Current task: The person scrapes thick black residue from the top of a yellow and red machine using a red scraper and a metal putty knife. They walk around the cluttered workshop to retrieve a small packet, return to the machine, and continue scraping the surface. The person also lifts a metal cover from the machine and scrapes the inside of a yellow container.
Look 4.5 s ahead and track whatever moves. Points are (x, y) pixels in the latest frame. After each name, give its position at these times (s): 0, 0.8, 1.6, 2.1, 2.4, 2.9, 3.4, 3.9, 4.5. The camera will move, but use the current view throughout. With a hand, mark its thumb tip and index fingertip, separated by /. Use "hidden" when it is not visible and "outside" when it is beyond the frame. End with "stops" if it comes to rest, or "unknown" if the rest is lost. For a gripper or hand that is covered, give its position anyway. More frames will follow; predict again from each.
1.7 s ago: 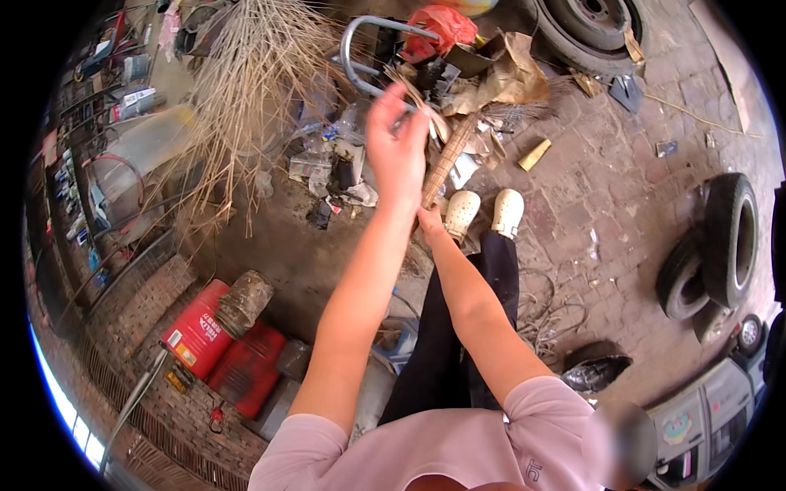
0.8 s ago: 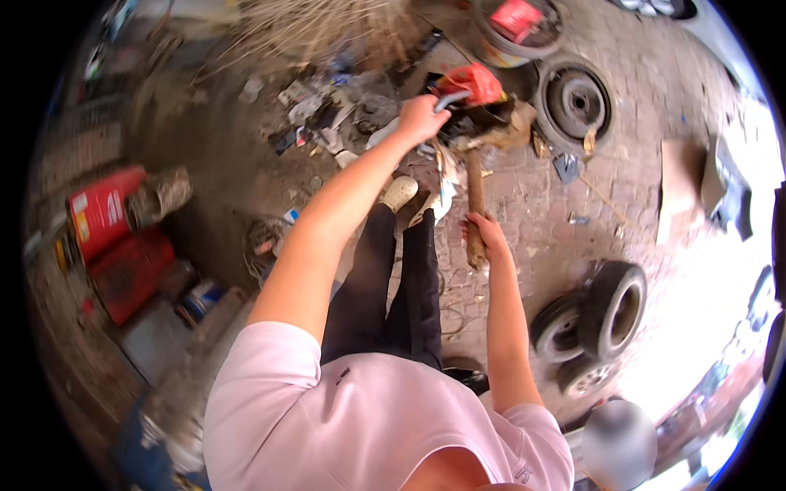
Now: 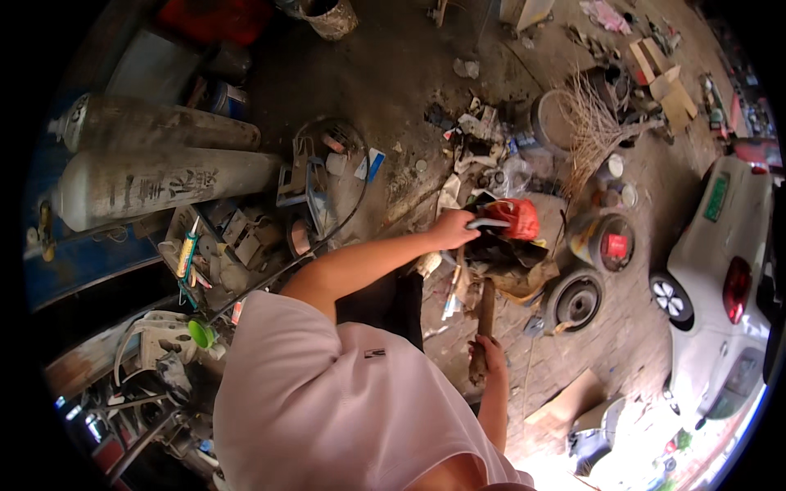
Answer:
metal-handled dustpan full of rubbish: (497, 252) (327, 65) (259, 78) (273, 77) stops
short broom with brown handle: (485, 319) (360, 77) (278, 41) (281, 51) (290, 59) (293, 34) (293, 34) hidden hidden
left hand: (478, 233)/(472, 228) (271, 96)/(273, 101) (246, 89)/(248, 91) (252, 73)/(255, 77) (245, 85)/(237, 99) (289, 109)/(289, 125) (285, 34)/(276, 46) outside outside
right hand: (481, 336)/(478, 338) (369, 92)/(375, 97) (285, 43)/(289, 44) (294, 57)/(298, 59) (294, 72)/(301, 75) (325, 16)/(335, 21) (478, 25)/(480, 30) (507, 57)/(504, 58) (458, 84)/(453, 90)

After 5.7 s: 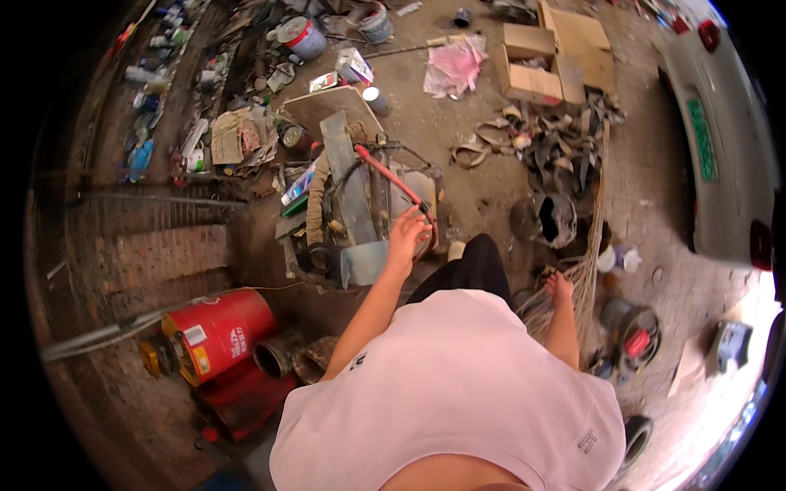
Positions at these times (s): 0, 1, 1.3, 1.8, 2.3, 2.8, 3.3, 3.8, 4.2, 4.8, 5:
playing card: hidden hidden hidden (286, 109) (286, 109) (286, 109) (286, 109) (286, 109) (289, 111) (280, 90) (275, 80)
left hand: (421, 223)/(418, 209) (390, 121)/(378, 123) (362, 98)/(354, 104) (323, 49)/(318, 58) (298, 44)/(295, 56) (287, 60)/(287, 72) (272, 64)/(276, 72) (294, 77)/(301, 81) (288, 83)/(294, 88) (296, 81)/(299, 85) (291, 78)/(296, 78)
right hand: (556, 271)/(555, 272) (527, 56)/(527, 58) (450, 3)/(451, 7) outside outside outside (271, 49)/(273, 52) (299, 103)/(300, 100) (298, 114)/(300, 105) (293, 89)/(295, 89) (291, 75)/(292, 76)

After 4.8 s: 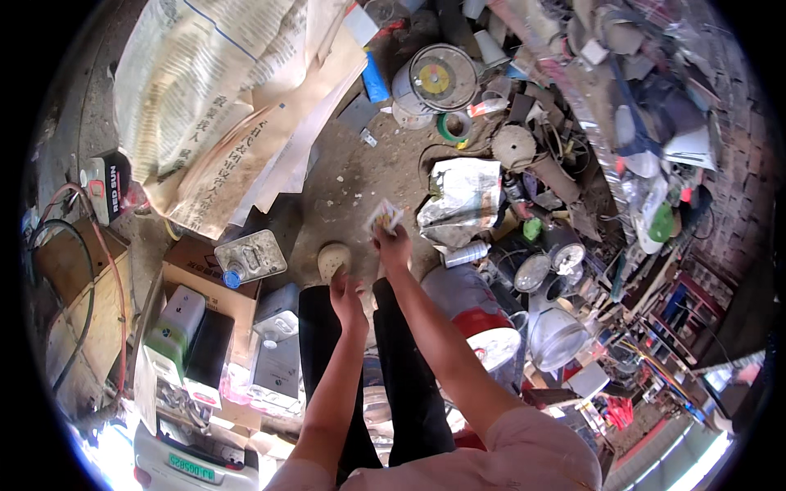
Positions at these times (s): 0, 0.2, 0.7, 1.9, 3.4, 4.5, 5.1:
playing card: (384, 220) (407, 254) (415, 308) (450, 429) (478, 400) (379, 420) (372, 390)
left hand: (353, 277)/(345, 267) (379, 271)/(379, 268) (388, 313)/(381, 304) (407, 411)/(402, 405) (423, 396)/(419, 390) (358, 397)/(354, 387) (374, 388)/(371, 378)
right hand: (378, 226)/(383, 222) (400, 264)/(402, 261) (411, 318)/(415, 315) (428, 410)/(428, 404) (449, 398)/(447, 397) (619, 311)/(616, 274) outside

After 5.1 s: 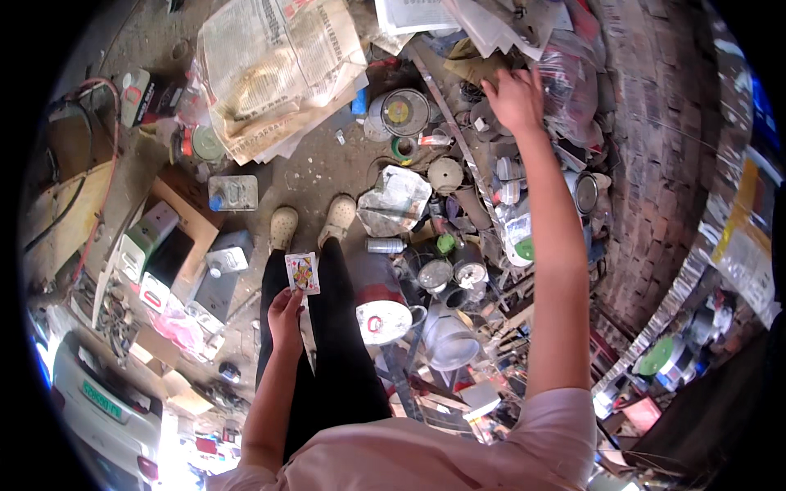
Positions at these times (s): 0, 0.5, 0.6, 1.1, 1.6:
grey sandpaper sheet: hidden (559, 103) (557, 100) (532, 132) hidden
right hand: (491, 84)/(501, 82) (570, 128)/(565, 116) (568, 127)/(561, 114) (525, 116)/(523, 102) (503, 87)/(510, 75)

